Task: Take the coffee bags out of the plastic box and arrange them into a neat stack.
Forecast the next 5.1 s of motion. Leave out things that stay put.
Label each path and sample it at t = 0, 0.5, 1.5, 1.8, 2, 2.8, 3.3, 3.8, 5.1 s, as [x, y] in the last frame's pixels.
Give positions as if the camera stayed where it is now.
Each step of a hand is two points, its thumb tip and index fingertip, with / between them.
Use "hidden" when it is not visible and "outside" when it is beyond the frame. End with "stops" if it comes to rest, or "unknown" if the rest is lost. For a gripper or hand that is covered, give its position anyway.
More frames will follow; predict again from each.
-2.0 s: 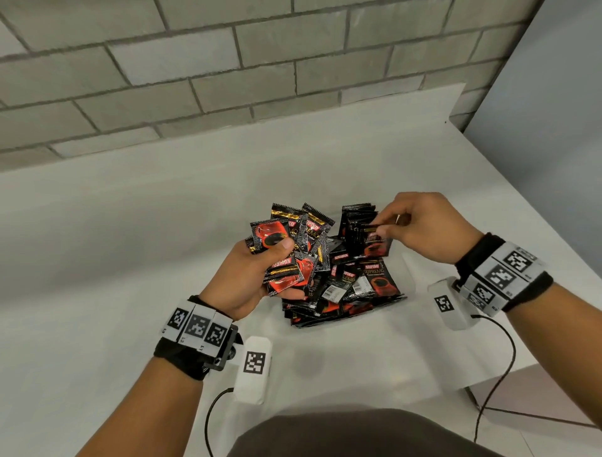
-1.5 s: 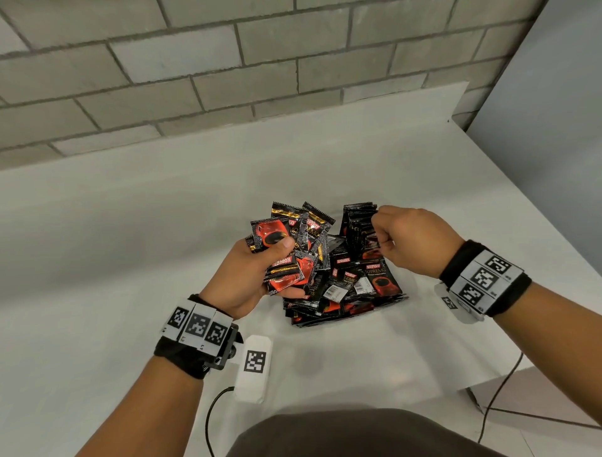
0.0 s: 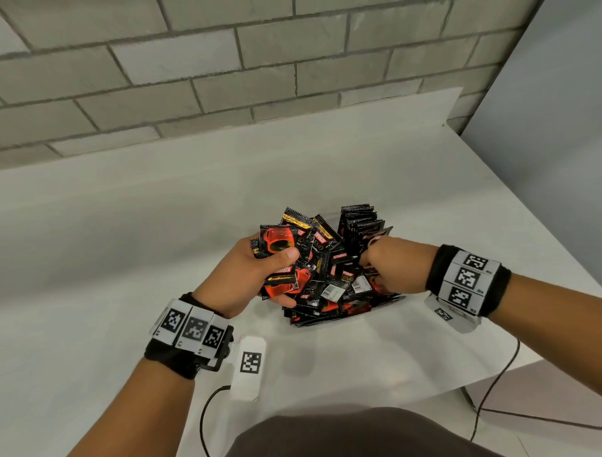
bunch of black and red coffee bags: [293, 253] [291, 253] [292, 253] [292, 253] [292, 253] [290, 248] [313, 256] [282, 239] [289, 249]
few black and red coffee bags: [375, 281] [373, 282] [370, 282] [372, 277] [372, 270] [389, 248] [364, 257] [367, 252] [371, 254]
left hand: [294, 251]/[299, 246] [293, 250]/[298, 245] [295, 251]/[298, 244] [295, 250]/[298, 244] [295, 249]/[298, 243] [296, 246]/[297, 241] [328, 248]/[336, 234] [283, 229]/[290, 225] [290, 241]/[297, 232]
right hand: [381, 273]/[380, 274] [377, 285]/[374, 275] [377, 284]/[389, 275] [378, 281]/[375, 268] [378, 273]/[365, 260] [397, 245]/[389, 234] [336, 245]/[331, 217] [366, 256]/[354, 240] [372, 235]/[381, 231]

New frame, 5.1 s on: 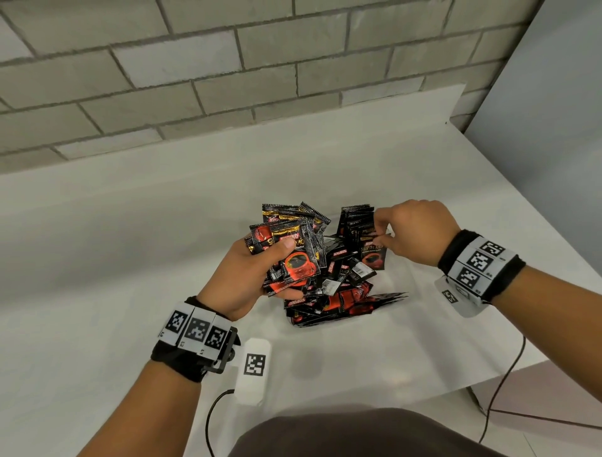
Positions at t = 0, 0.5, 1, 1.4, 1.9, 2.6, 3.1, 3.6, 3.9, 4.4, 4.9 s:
bunch of black and red coffee bags: [290, 249] [288, 249] [310, 246] [301, 249] [287, 246] [298, 250] [312, 256] [310, 250] [315, 259] [314, 258] [304, 251]
black and red coffee bag: hidden hidden [326, 254] [349, 236] [377, 245] [375, 256] hidden hidden hidden hidden hidden
black and red coffee bag: hidden hidden hidden hidden hidden hidden [337, 253] [329, 247] [331, 264] [365, 251] [386, 241]
left hand: [291, 241]/[298, 232] [291, 241]/[298, 231] [317, 241]/[324, 230] [310, 242]/[317, 231] [290, 240]/[297, 229] [304, 246]/[310, 232] [312, 243]/[325, 238] [313, 234]/[330, 237] [323, 248]/[331, 240] [319, 248]/[330, 242] [303, 241]/[314, 236]
right hand: [374, 235]/[383, 231] [377, 235]/[381, 226] [325, 252]/[339, 230] [354, 230]/[350, 211] [387, 242]/[387, 237] [366, 237]/[376, 223] [342, 249]/[347, 236] [332, 268]/[327, 259] [336, 256]/[329, 217] [359, 255]/[371, 232] [391, 234]/[386, 233]

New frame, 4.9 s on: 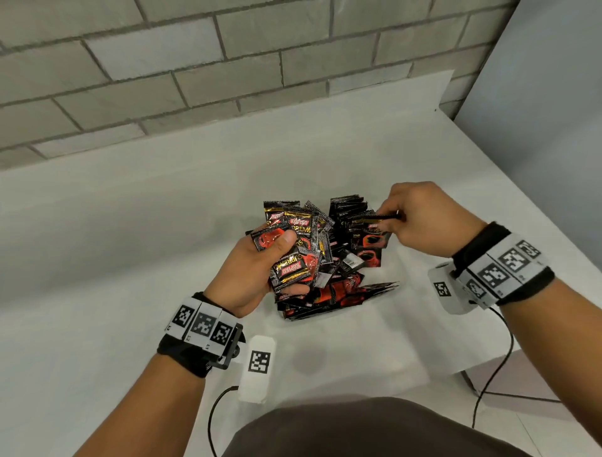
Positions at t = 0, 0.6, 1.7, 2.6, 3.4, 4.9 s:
bunch of black and red coffee bags: [293, 244] [291, 245] [309, 255] [290, 247] [300, 251] [294, 249]
black and red coffee bag: [375, 231] [365, 247] hidden hidden hidden hidden
black and red coffee bag: hidden hidden [333, 245] [368, 252] [369, 258] [369, 258]
left hand: [291, 234]/[302, 229] [291, 235]/[301, 230] [316, 249]/[325, 237] [293, 238]/[299, 229] [307, 242]/[314, 232] [300, 236]/[308, 230]
right hand: [381, 224]/[376, 223] [372, 242]/[374, 231] [334, 249]/[345, 234] [371, 247]/[371, 239] [340, 216]/[352, 213] [334, 237]/[340, 225]

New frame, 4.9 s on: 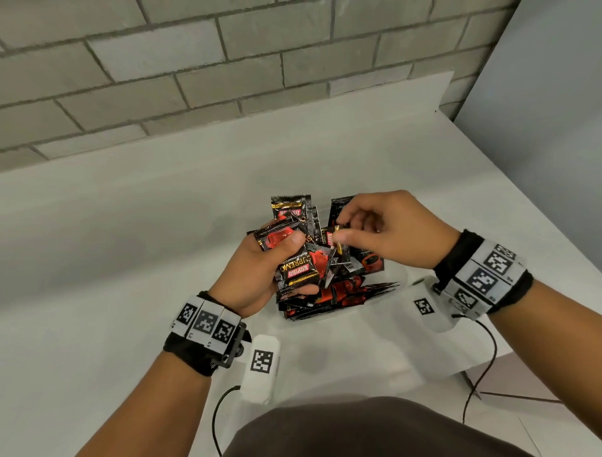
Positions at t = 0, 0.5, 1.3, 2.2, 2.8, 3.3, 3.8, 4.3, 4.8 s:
bunch of black and red coffee bags: [295, 249] [281, 247] [282, 248] [310, 265] [296, 255] [298, 256] [277, 248] [283, 252] [303, 253]
black and red coffee bag: [336, 251] [364, 234] [374, 254] hidden hidden hidden hidden hidden hidden
black and red coffee bag: hidden hidden hidden [328, 230] [342, 232] [339, 229] [366, 234] [374, 261] [375, 271]
left hand: [301, 237]/[309, 230] [288, 239]/[292, 234] [290, 240]/[295, 232] [326, 262]/[330, 252] [302, 240]/[310, 232] [307, 243]/[311, 228] [284, 232]/[292, 231] [291, 237]/[298, 235] [312, 233]/[321, 236]
right hand: [335, 237]/[342, 226] [371, 223]/[367, 215] [385, 245]/[369, 250] [347, 230]/[327, 206] [359, 238]/[338, 200] [351, 224]/[354, 207] [373, 225]/[372, 221] [379, 251]/[371, 247] [341, 241]/[347, 234]

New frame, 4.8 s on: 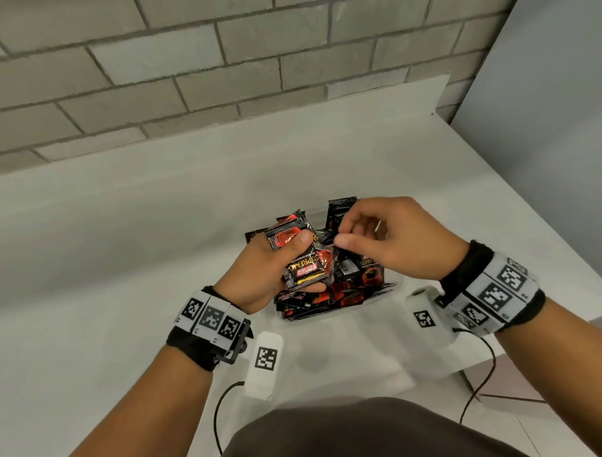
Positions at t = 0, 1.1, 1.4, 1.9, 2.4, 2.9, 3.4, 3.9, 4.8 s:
bunch of black and red coffee bags: [300, 253] [296, 242] [300, 246] [309, 244] [310, 244] [309, 245] [306, 245] [297, 245] [303, 239]
black and red coffee bag: [306, 268] [361, 214] [336, 250] [346, 253] [347, 240] [345, 240] [369, 226] [372, 263] hidden
black and red coffee bag: hidden hidden hidden hidden hidden hidden [313, 253] [303, 253] [340, 234]
left hand: [309, 233]/[318, 236] [303, 241]/[311, 233] [307, 256]/[323, 239] [317, 255]/[330, 239] [325, 251]/[334, 236] [326, 260]/[331, 234] [311, 253]/[315, 236] [301, 252]/[305, 234] [309, 240]/[320, 231]
right hand: [337, 241]/[343, 234] [371, 230]/[371, 221] [355, 233]/[329, 223] [345, 230]/[340, 225] [353, 221]/[344, 207] [343, 236]/[321, 207] [375, 215]/[361, 202] [374, 258]/[352, 247] [347, 240]/[353, 229]

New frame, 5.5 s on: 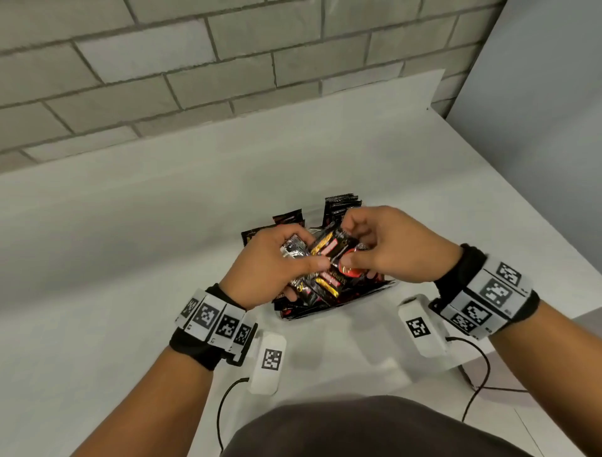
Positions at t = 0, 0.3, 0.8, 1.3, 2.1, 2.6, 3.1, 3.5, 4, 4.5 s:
bunch of black and red coffee bags: [306, 264] [303, 248] [297, 248] [295, 238] [304, 248] [281, 239] [285, 245] [312, 245] [329, 255] [319, 241]
black and red coffee bag: [337, 252] [367, 199] [338, 247] [329, 233] [339, 263] [382, 243] [370, 263] hidden hidden hidden
black and red coffee bag: hidden hidden hidden hidden hidden hidden hidden [316, 247] [336, 254] [357, 228]
left hand: [327, 260]/[315, 249] [310, 244]/[305, 233] [312, 239]/[306, 233] [308, 235]/[309, 224] [329, 272]/[324, 246] [296, 249]/[289, 231] [299, 251]/[293, 236] [307, 256]/[311, 230] [319, 247]/[318, 236] [315, 250]/[308, 233]
right hand: [342, 259]/[347, 242] [360, 207]/[369, 195] [342, 250]/[341, 230] [333, 242]/[344, 237] [338, 251]/[329, 228] [385, 232]/[379, 234] [369, 264]/[357, 254] [339, 240]/[338, 222] [359, 233]/[348, 237] [361, 222]/[358, 198]

